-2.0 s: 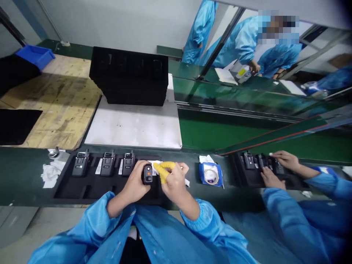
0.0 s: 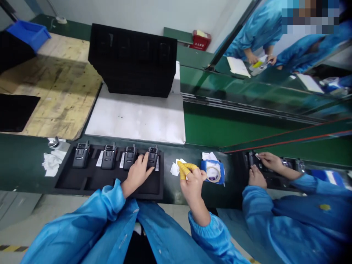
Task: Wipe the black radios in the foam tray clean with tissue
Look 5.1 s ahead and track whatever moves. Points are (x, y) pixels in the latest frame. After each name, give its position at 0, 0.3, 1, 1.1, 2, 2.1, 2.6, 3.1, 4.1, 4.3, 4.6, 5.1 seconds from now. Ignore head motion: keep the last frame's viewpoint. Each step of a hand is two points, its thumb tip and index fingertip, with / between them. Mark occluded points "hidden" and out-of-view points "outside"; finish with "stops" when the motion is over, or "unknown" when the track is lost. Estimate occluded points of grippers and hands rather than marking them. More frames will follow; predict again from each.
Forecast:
folded white tissue: (179, 163) (124, 154) (58, 154) (57, 153) (157, 148) (153, 149) (153, 148) (153, 147) (155, 149) (158, 150) (158, 147) (158, 146)
left hand: (150, 167)/(147, 153) (104, 184)/(105, 175) (55, 205)/(62, 197) (55, 202)/(62, 195) (150, 189)/(152, 175) (152, 187)/(153, 173) (154, 185)/(153, 172) (153, 184)/(153, 173) stops
right hand: (184, 172)/(178, 169) (131, 157)/(127, 157) (60, 155)/(63, 156) (59, 155)/(62, 156) (159, 154)/(157, 154) (156, 154)/(154, 154) (156, 155)/(155, 156) (155, 152)/(153, 153) (157, 155)/(156, 156) (160, 156)/(159, 157) (159, 153)/(157, 154) (159, 152)/(158, 153)

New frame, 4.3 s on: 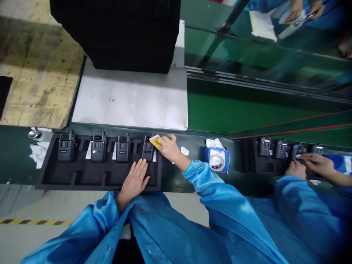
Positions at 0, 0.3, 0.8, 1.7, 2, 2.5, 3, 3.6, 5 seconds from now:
folded white tissue: (154, 139) (154, 136) (155, 134) (154, 150) (155, 150) (130, 140) (127, 142) (123, 139) (123, 141)
left hand: (148, 176)/(148, 164) (147, 176)/(149, 164) (147, 176)/(149, 163) (148, 176)/(149, 164) (148, 176)/(149, 163) (130, 176)/(132, 164) stops
right hand: (157, 145)/(155, 147) (155, 142)/(153, 143) (155, 141)/(154, 142) (153, 157)/(152, 158) (153, 158)/(153, 159) (134, 146)/(132, 146) (130, 148)/(130, 150) (126, 146)/(125, 147) (126, 147)/(125, 147)

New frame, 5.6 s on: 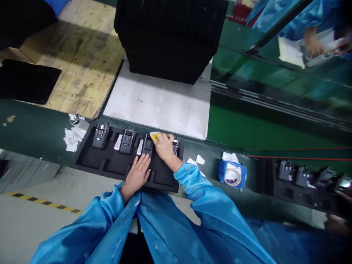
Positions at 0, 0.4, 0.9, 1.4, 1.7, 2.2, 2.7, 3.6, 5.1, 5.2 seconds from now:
folded white tissue: (153, 136) (145, 149) (155, 149) (128, 134) (130, 135) (131, 136) (129, 132) (129, 146) (111, 132) (108, 131)
left hand: (148, 170)/(151, 159) (147, 171)/(150, 161) (148, 172)/(152, 162) (129, 167)/(131, 156) (130, 167)/(132, 156) (129, 167)/(132, 156) (129, 166)/(131, 156) (126, 167)/(130, 159) (103, 163)/(108, 154) (103, 163)/(108, 153)
right hand: (154, 142)/(153, 143) (147, 156)/(146, 155) (156, 154)/(154, 155) (131, 140)/(131, 141) (132, 140)/(132, 142) (132, 142)/(132, 143) (132, 138)/(132, 139) (130, 153)/(129, 152) (112, 137)/(113, 139) (109, 136)/(111, 138)

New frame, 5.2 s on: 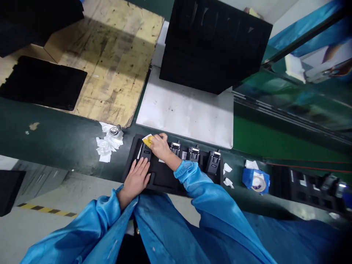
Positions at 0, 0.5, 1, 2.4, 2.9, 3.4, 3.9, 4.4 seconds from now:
folded white tissue: (146, 139) (148, 140) (147, 135) (150, 152) (148, 151) (194, 159) (227, 178) (217, 181)
left hand: (149, 174)/(151, 163) (147, 174)/(150, 163) (147, 174)/(151, 162) (147, 174)/(150, 163) (146, 173)/(150, 162) (143, 172)/(147, 161) (173, 166)/(176, 159) (194, 175)/(200, 167)
right hand: (149, 145)/(148, 146) (150, 147)/(148, 147) (150, 143)/(148, 143) (150, 158)/(148, 158) (149, 157)/(148, 158) (200, 170)/(196, 169) (228, 184)/(224, 182) (239, 177)/(235, 176)

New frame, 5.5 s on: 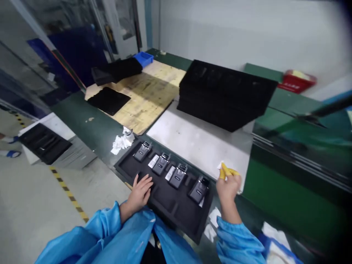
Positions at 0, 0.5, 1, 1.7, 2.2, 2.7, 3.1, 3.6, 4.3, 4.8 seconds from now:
folded white tissue: (221, 166) (126, 137) (128, 142) (225, 178) (206, 175) (202, 174) (208, 178) (206, 175) (204, 188) (185, 164)
left hand: (148, 188)/(153, 184) (111, 180)/(117, 175) (108, 179)/(116, 172) (159, 182)/(167, 182) (191, 206)/(196, 197) (191, 205)/(196, 197) (190, 204)/(196, 196) (190, 203)/(196, 196) (190, 204)/(196, 197) (176, 196)/(180, 187)
right hand: (221, 171)/(219, 167) (131, 139)/(131, 141) (131, 143)/(131, 146) (225, 188)/(221, 183) (207, 182)/(204, 179) (204, 181)/(202, 179) (209, 185)/(206, 185) (209, 183)/(204, 179) (207, 196)/(204, 195) (189, 169)/(186, 170)

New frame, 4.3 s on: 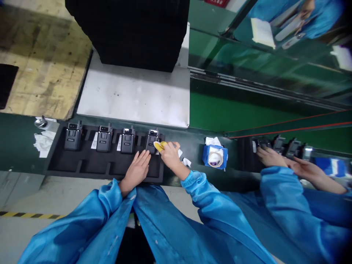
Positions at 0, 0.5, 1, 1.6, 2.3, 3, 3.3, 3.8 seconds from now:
folded white tissue: (156, 144) (131, 133) (131, 135) (138, 138) (132, 138) (115, 132) (113, 131) (108, 146)
left hand: (147, 165)/(152, 156) (133, 167)/(134, 157) (132, 167)/(134, 157) (132, 167)/(135, 156) (126, 167)/(128, 157) (110, 167)/(111, 155) stops
right hand: (160, 149)/(158, 150) (136, 136)/(134, 138) (136, 138)/(133, 137) (141, 144)/(139, 144) (138, 142)/(136, 144) (116, 137)/(117, 138) (116, 136)/(116, 137) (111, 151)/(108, 148)

